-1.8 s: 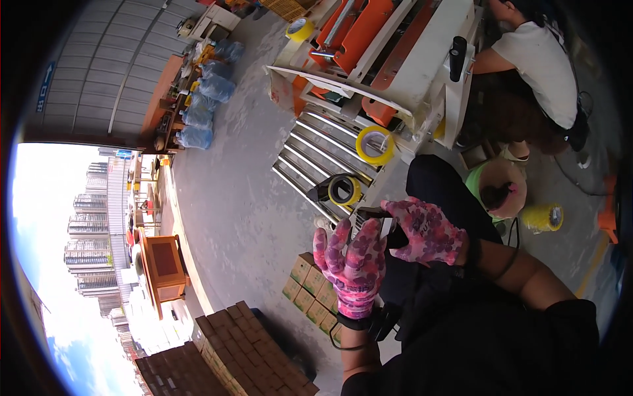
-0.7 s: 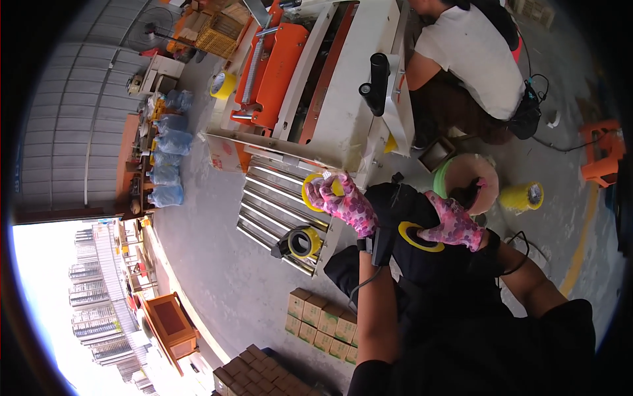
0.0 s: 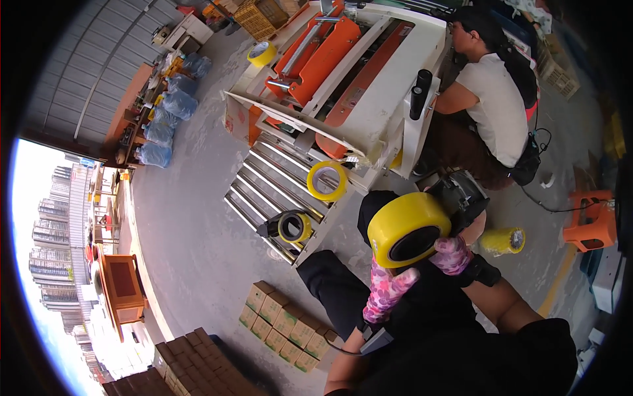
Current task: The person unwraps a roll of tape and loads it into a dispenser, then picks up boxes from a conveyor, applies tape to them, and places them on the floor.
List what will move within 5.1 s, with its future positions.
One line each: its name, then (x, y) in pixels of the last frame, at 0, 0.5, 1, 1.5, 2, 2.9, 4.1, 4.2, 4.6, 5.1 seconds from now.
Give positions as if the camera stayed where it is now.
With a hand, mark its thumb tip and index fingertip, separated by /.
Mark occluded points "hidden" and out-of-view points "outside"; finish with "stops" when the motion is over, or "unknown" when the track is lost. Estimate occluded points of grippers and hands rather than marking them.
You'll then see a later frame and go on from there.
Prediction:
black tape dispenser with yellow roll: (423, 224) (361, 243) (345, 246) (332, 255) (323, 247) (371, 240) (352, 111) (357, 111) (358, 112) (361, 116)
left hand: (409, 270)/(385, 231) (374, 255)/(337, 256) (359, 260)/(330, 258) (338, 263)/(315, 263) (318, 266)/(318, 252) (366, 268)/(328, 245) (350, 262)/(330, 243) (350, 264)/(330, 245) (347, 269)/(328, 252) (351, 270)/(333, 253)
right hand: (424, 245)/(419, 223) (401, 270)/(399, 237) (369, 269)/(372, 266) (383, 157)/(383, 158) (392, 200)/(387, 192) (376, 257)/(379, 205) (361, 103)/(372, 101) (363, 109)/(381, 113) (365, 106)/(394, 83) (370, 197)/(382, 164)

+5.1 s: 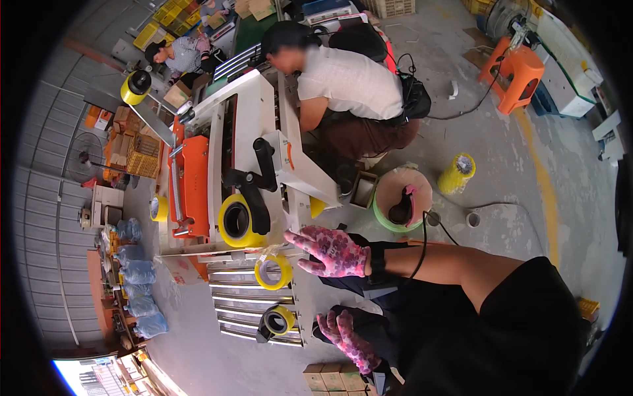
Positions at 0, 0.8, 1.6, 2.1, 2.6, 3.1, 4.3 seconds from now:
yellow tape roll: (273, 271) (273, 271) (273, 271) (316, 284) (311, 339) (344, 328) (334, 335)
pink tape dispenser: (404, 207) (398, 209) (349, 289) (360, 265) (339, 295) (319, 306) (323, 321)
left hand: (340, 320)/(319, 316) (382, 271)/(358, 262) (300, 306)/(299, 300) (323, 288)/(315, 285) (323, 328)/(306, 328) (340, 321)/(338, 312) (326, 331)/(328, 317)
right hand: (303, 264)/(291, 234) (409, 211)/(410, 200) (361, 292)/(349, 272) (373, 269)/(364, 246) (361, 302)/(348, 271) (346, 312)/(327, 284) (349, 330)/(332, 302)

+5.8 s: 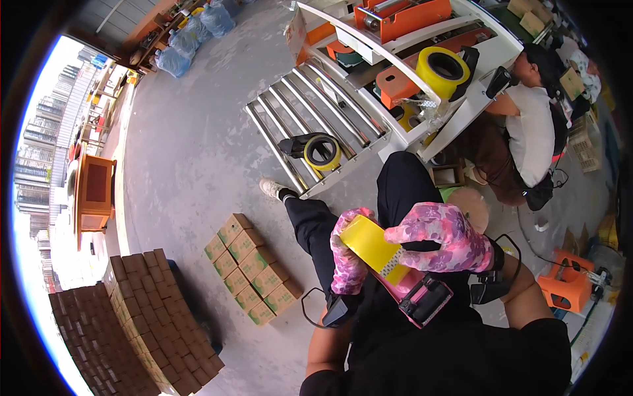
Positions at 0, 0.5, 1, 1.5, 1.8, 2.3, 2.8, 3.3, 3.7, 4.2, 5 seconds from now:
pink tape dispenser: (417, 295) (411, 306) (413, 303) (413, 302) (413, 302) (419, 307) (419, 295) (422, 292) (423, 286) (419, 287) (414, 288)
left hand: (324, 237)/(362, 214) (320, 244)/(363, 221) (324, 243)/(361, 221) (330, 241)/(360, 223) (329, 252)/(359, 222) (335, 240)/(369, 221) (332, 251)/(361, 222) (333, 256)/(355, 221) (350, 259)/(362, 221) (343, 257)/(362, 218) (354, 258)/(359, 225)
right hand: (407, 253)/(396, 237) (400, 278)/(388, 254) (399, 282)/(391, 261) (399, 281)/(390, 264) (397, 275)/(387, 247) (401, 278)/(401, 249) (405, 264)/(405, 246) (406, 259)/(400, 244) (410, 258)/(387, 251) (410, 260)/(385, 252) (407, 265)/(384, 250)

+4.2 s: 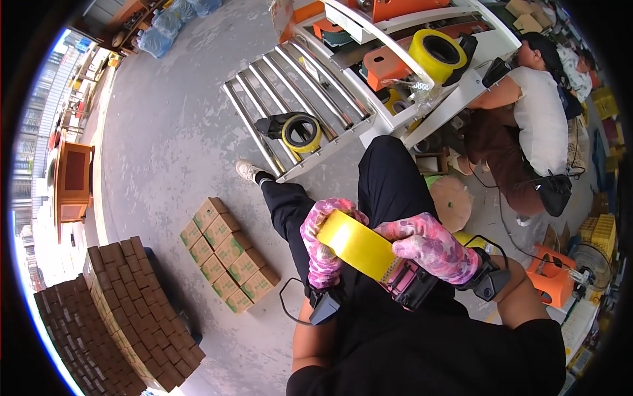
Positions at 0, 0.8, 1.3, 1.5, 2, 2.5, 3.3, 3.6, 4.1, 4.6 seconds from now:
yellow tape roll: (358, 246) (357, 247) (353, 239) (350, 239) (350, 238) (353, 238) (353, 240) (359, 242) (362, 241) (371, 246)
pink tape dispenser: (407, 282) (400, 283) (400, 273) (399, 273) (397, 270) (397, 273) (393, 278) (397, 278) (397, 274) (401, 282)
left hand: (323, 248)/(343, 205) (335, 249)/(340, 212) (322, 244)/(331, 212) (319, 244)/(328, 211) (323, 244)/(328, 210) (322, 238)/(332, 208) (312, 226)/(336, 215) (319, 227)/(341, 219) (323, 228)/(345, 218) (358, 241)/(364, 228)
right hand: (397, 253)/(369, 243) (393, 258)/(367, 240) (397, 246)/(380, 219) (395, 244)/(389, 226) (392, 235)/(391, 228) (392, 238)/(388, 223) (393, 245)/(392, 242) (395, 239)/(393, 235) (395, 247)/(395, 244) (409, 266)/(407, 266)

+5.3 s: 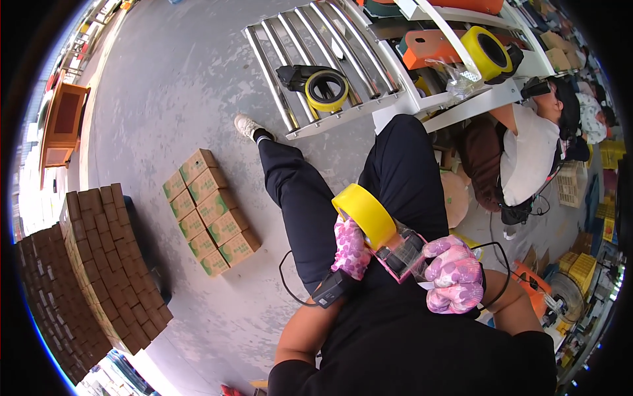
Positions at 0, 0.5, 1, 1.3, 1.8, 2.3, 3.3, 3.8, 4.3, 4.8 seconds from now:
yellow tape roll: (364, 215) (356, 209) (317, 166) (260, 141) (243, 121) (280, 126) (350, 142) (340, 161) (399, 185) (438, 202)
pink tape dispenser: (400, 253) (393, 246) (360, 197) (322, 172) (298, 165) (324, 145) (349, 177) (350, 192) (354, 148) (448, 162)
left hand: (351, 208)/(362, 205) (341, 199)/(351, 195) (299, 159)/(310, 156) (248, 129)/(255, 118) (257, 126)/(283, 106) (348, 181)/(332, 150) (274, 119)/(281, 99) (275, 131)/(284, 105) (403, 207)/(417, 186) (441, 95)/(439, 83)
right hand: (427, 292)/(425, 293) (436, 318)/(435, 309) (452, 293)/(457, 293) (424, 229)/(428, 232) (316, 193)/(345, 114) (337, 188)/(364, 118) (352, 204)/(374, 149) (352, 215)/(370, 161) (377, 184)/(391, 137) (450, 188)/(444, 172)

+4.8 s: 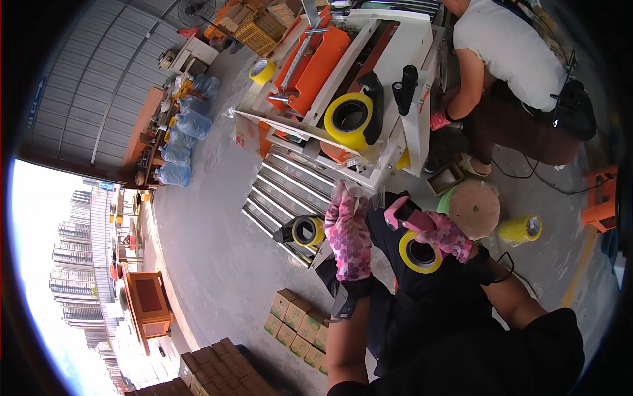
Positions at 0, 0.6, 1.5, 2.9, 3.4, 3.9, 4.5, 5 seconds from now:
yellow tape roll: (420, 251) (446, 228) (434, 210) (363, 270) (363, 276) (361, 269) (356, 284) (370, 272)
pink tape dispenser: (408, 217) (441, 196) (429, 164) (385, 223) (408, 221) (396, 214) (388, 234) (402, 214)
left hand: (344, 199)/(341, 187) (370, 160)/(345, 163) (392, 254)/(384, 237) (388, 293)/(346, 270) (371, 306)/(346, 284) (365, 300)/(348, 277) (364, 312)/(350, 282) (384, 292)/(360, 274)
right hand: (419, 237)/(414, 223) (451, 220)/(446, 198) (457, 185)/(422, 182) (397, 263)/(367, 246) (394, 290)/(370, 247) (391, 277)/(375, 242) (391, 307)/(373, 278) (383, 273)/(380, 255)

